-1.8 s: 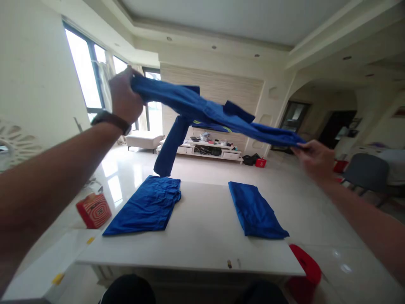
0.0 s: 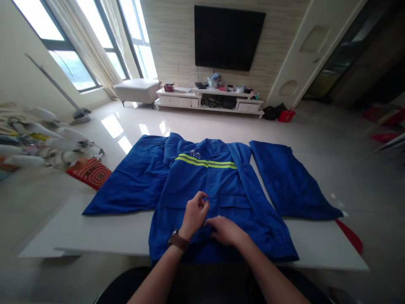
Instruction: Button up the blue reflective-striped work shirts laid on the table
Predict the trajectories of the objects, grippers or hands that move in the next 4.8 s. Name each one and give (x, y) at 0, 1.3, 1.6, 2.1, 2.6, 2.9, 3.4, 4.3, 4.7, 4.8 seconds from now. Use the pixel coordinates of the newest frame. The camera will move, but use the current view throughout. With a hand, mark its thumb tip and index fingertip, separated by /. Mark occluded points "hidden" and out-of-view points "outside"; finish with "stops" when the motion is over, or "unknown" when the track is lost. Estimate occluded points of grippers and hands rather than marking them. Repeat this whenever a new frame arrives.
left hand: (208, 201)/(209, 200) (219, 209)/(215, 214) (216, 211)/(214, 214) (211, 201)/(213, 212) (223, 213)/(217, 209) (224, 213)/(218, 209) (225, 216)/(217, 220) (223, 212)/(217, 218) unknown
right hand: (213, 235)/(204, 228) (223, 206)/(220, 212) (223, 205)/(221, 210) (222, 206)/(222, 209) (222, 212)/(220, 214) (222, 212)/(221, 218) (222, 209)/(221, 211) stops

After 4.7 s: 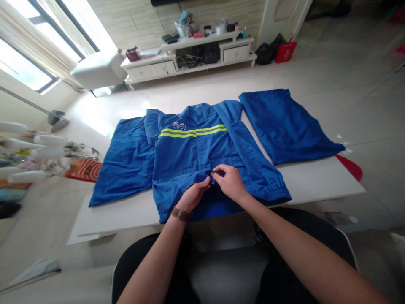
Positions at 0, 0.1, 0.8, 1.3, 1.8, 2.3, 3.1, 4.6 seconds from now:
right hand: (212, 173)/(211, 174) (213, 173)/(212, 175) (214, 173)/(211, 174) (214, 173)/(211, 175) (213, 176)/(211, 177) (213, 175)/(210, 176) (213, 174)/(210, 175) (211, 189)/(207, 190)

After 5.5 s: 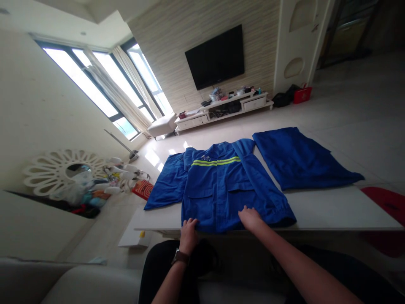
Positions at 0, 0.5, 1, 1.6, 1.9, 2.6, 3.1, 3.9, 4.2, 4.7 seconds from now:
left hand: (191, 233)/(199, 222) (196, 242)/(200, 245) (212, 230)/(215, 231) (226, 212)/(226, 210) (226, 213)/(223, 205) (222, 203)/(221, 209) (224, 200)/(223, 207) (228, 206)/(225, 203) (228, 205)/(226, 203) (227, 208)/(227, 207)
right hand: (247, 223)/(240, 214) (248, 235)/(244, 231) unknown

